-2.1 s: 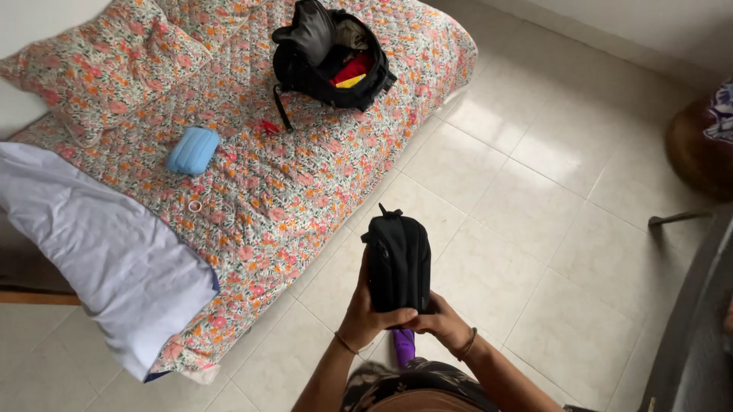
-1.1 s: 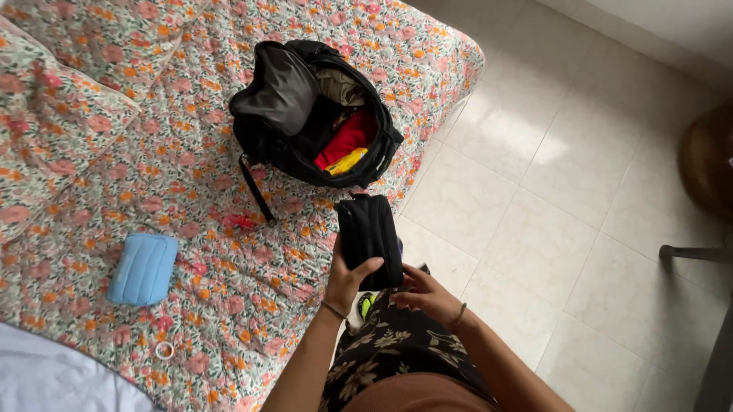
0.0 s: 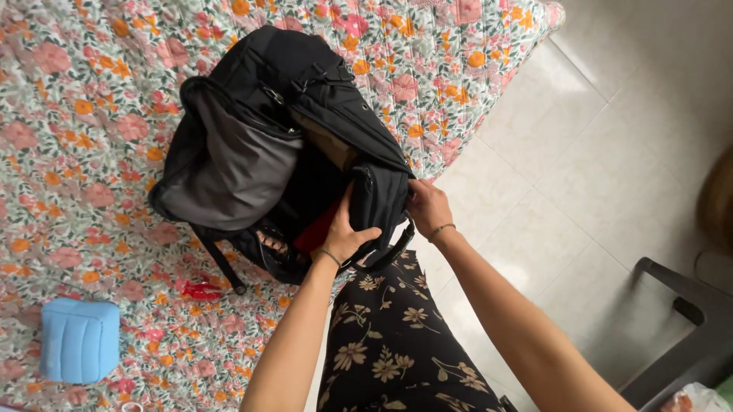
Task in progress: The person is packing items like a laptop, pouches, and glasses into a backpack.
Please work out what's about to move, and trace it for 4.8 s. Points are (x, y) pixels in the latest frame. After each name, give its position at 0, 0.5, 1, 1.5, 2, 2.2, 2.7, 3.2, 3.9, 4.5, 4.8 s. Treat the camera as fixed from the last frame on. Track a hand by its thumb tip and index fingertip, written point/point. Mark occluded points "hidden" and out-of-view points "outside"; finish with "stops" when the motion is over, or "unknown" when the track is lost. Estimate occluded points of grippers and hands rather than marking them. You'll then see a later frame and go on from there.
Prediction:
black zippered pouch: (376, 204) (375, 192) (376, 208) (387, 267) hidden hidden hidden hidden hidden hidden hidden
black backpack: (286, 154) (290, 152) (306, 158) (306, 158) (306, 158) (306, 158) hidden hidden hidden hidden hidden
left hand: (378, 232)/(351, 181) (389, 212)/(361, 171) (368, 243)/(354, 212) (411, 374)/(420, 361) outside outside outside outside outside outside outside
right hand: (406, 199)/(403, 186) (404, 200)/(418, 198) (421, 243)/(424, 226) (465, 379)/(464, 370) outside outside outside outside outside outside outside

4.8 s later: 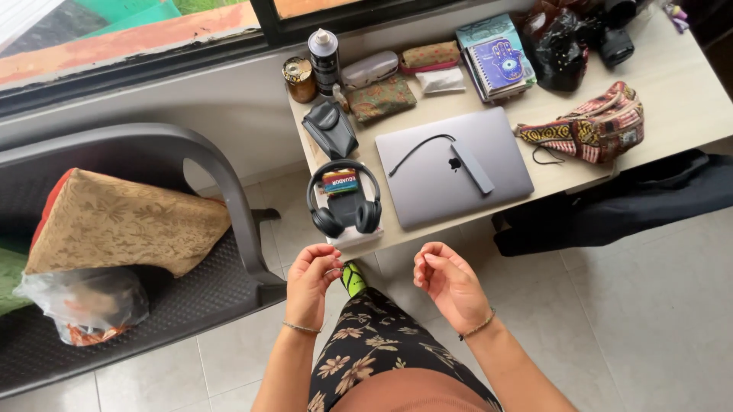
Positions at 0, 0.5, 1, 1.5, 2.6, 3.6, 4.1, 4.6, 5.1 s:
gray USB hub with cable: (472, 167) (472, 167) (472, 167) (472, 167) (473, 162) (515, 141) (522, 130) (524, 134) (532, 139)
left hand: (329, 257)/(329, 249) (339, 214)/(311, 194) (338, 222)/(318, 199) (339, 218)/(322, 203) (421, 183)/(408, 171) (452, 123)/(449, 121) (460, 109)/(461, 106) (458, 110)/(458, 109) (417, 166)/(387, 165)
right hand: (430, 256)/(426, 254) (369, 211)/(378, 188) (373, 221)/(375, 188) (381, 209)/(376, 198) (480, 177)/(488, 171) (520, 149)/(527, 132) (526, 134)/(538, 113) (525, 145)/(534, 119) (504, 159)/(520, 136)

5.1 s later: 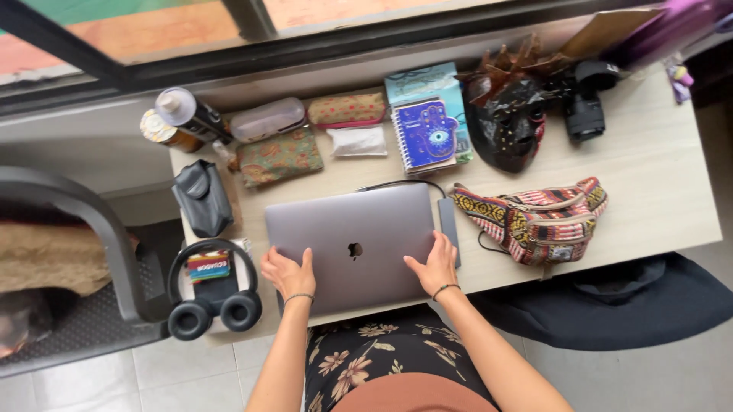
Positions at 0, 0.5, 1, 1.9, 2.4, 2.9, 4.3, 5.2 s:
gray MacBook laptop: (353, 250) (355, 251) (359, 263) (326, 317) outside outside outside outside
left hand: (307, 251)/(272, 247) (302, 236)/(267, 245) (293, 258)/(276, 259) (259, 374)/(266, 338) outside outside outside outside
right hand: (408, 258)/(435, 231) (394, 256)/(437, 230) (386, 262)/(441, 229) (406, 252)/(403, 249) (317, 385)/(309, 359) outside outside outside

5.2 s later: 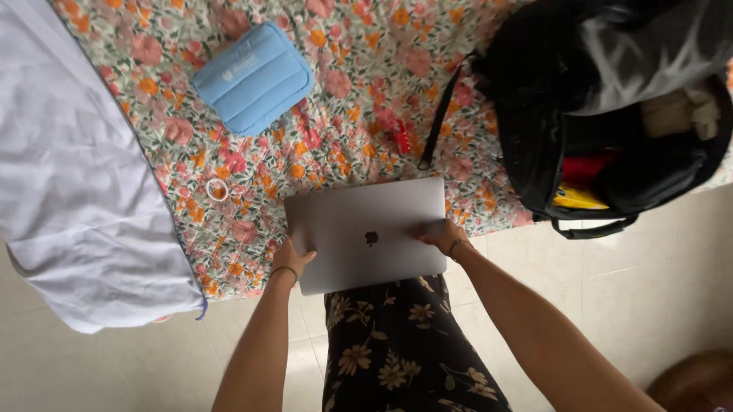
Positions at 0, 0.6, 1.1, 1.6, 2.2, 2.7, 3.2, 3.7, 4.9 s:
black backpack: (607, 114) (607, 114) (607, 114) (607, 114) (607, 114) (607, 114) (609, 94) (586, 93) outside
gray MacBook laptop: (369, 236) (360, 215) stops
light blue padded pouch: (253, 79) (253, 79) (256, 81) (266, 83) (385, 249) (642, 312) (691, 262) (660, 160) (631, 150)
left hand: (316, 254)/(291, 237) (302, 225)/(293, 227) (227, 86)/(221, 101) (262, 105)/(236, 93) (357, 275)/(344, 240) (629, 358)/(600, 304) (608, 119)/(571, 119) (658, 49)/outside outside
right hand: (422, 242)/(449, 219) (414, 218)/(438, 200) (377, 226)/(388, 209) (371, 253)/(377, 238) (413, 280)/(411, 261) (656, 341)/(620, 298) (713, 287)/(689, 259) (660, 174)/(662, 173) (628, 161)/(616, 163)

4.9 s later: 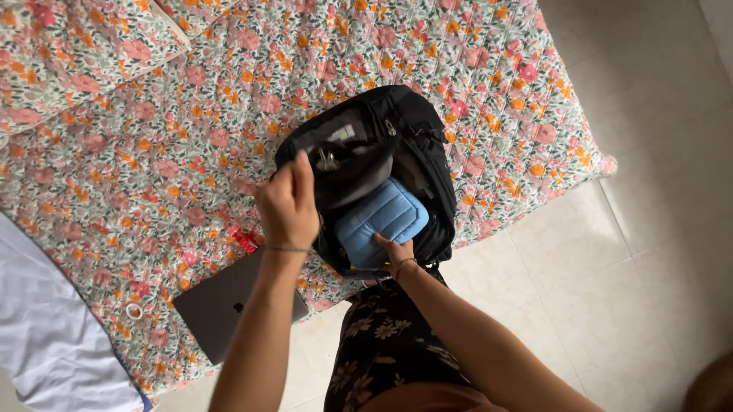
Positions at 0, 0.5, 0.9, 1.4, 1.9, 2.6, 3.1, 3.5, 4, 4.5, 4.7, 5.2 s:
black backpack: (369, 177) (365, 174) (367, 177) (368, 195) (373, 195) (369, 199) (370, 195) (371, 195) (370, 194) (361, 200) stops
light blue padded pouch: (381, 223) (365, 192) (370, 201) hidden hidden hidden hidden hidden hidden hidden hidden hidden
left hand: (302, 155)/(306, 187) (236, 94)/(259, 133) (251, 132)/(268, 174) (383, 262)/(378, 285) (377, 269)/(372, 278) (365, 224)/(364, 214) (358, 236)/(356, 237) (320, 224)/(322, 197) (328, 252)/(327, 246) (342, 268)/(340, 279) (340, 261)/(340, 272) (338, 284)/(334, 258)
right hand: (376, 234)/(393, 228) (364, 205)/(374, 197) (356, 226)/(355, 241) (425, 213)/(412, 210) (415, 252)/(411, 248) (417, 251)/(412, 248) (413, 247)/(406, 247) (420, 245)/(413, 249) (420, 246)/(412, 250) (391, 263)/(412, 222) (346, 276)/(350, 249) (340, 272)/(346, 266)

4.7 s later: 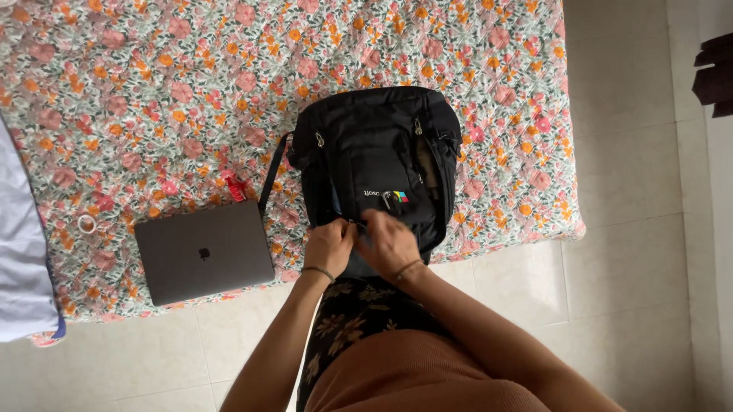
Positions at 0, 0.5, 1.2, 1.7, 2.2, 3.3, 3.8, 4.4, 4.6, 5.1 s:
black backpack: (376, 181) (379, 181) (380, 182) (381, 182) (387, 174) (384, 166) (383, 169) (376, 166) (373, 162) (390, 185)
left hand: (354, 224)/(347, 236) (348, 243)/(354, 216) (353, 231)/(360, 226) (343, 237)/(350, 230) (412, 234)/(407, 229) (402, 228)/(394, 227) (289, 155)/(285, 154) (328, 235)/(326, 233) (332, 236)/(328, 233) (397, 272)/(397, 266)
right hand: (359, 237)/(372, 213) (348, 236)/(356, 231) (363, 238)/(372, 236) (426, 233)/(433, 234) (425, 235)/(432, 235) (402, 246)/(417, 249) (404, 89)/(389, 90) (365, 86)/(369, 72) (372, 134)/(372, 102) (473, 240)/(465, 233)

